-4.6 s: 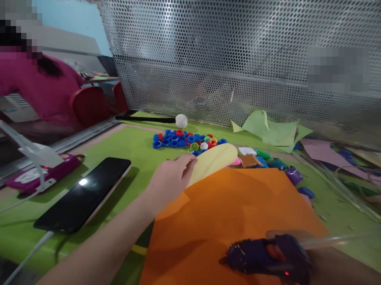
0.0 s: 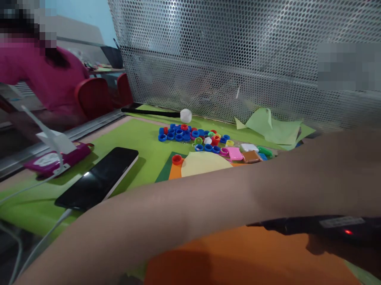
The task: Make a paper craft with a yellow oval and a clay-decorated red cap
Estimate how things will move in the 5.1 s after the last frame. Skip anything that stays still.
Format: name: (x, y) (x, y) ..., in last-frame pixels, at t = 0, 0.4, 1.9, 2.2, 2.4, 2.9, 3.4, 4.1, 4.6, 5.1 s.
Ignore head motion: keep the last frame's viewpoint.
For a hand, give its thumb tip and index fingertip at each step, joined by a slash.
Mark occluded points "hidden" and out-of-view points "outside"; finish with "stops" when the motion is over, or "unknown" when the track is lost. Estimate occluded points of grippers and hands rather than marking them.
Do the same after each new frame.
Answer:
pale yellow paper oval: (206, 166) (206, 166) (201, 152) (205, 146) (204, 144) (203, 146) (201, 146) (207, 146) stops
dark purple hot glue gun: hidden hidden (263, 209) (256, 197) (254, 193) (247, 180) (253, 192) (255, 202) (255, 201) (249, 193)

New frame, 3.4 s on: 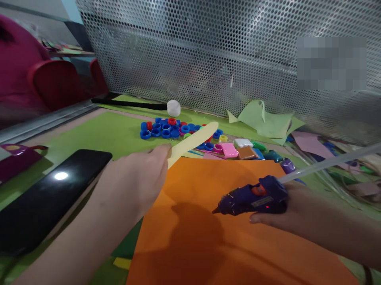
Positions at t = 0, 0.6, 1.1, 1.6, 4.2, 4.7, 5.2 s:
pale yellow paper oval: (192, 142) (197, 142) (199, 142) (200, 142) hidden hidden (185, 174)
dark purple hot glue gun: (254, 199) (257, 211) (257, 210) (249, 199) hidden (296, 228) (284, 200)
left hand: (160, 160)/(164, 152) (163, 160)/(167, 159) (163, 164)/(165, 167) (162, 164)/(165, 166) unknown
right hand: (248, 211)/(243, 203) (260, 227)/(251, 225) (251, 229)/(239, 219) (244, 213)/(239, 207) unknown

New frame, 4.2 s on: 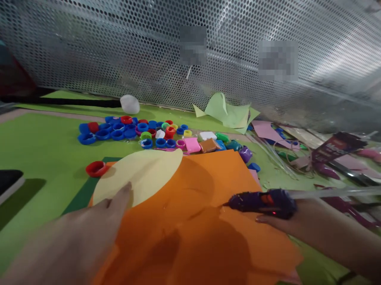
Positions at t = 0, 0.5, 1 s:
dark purple hot glue gun: hidden (243, 215) (234, 190)

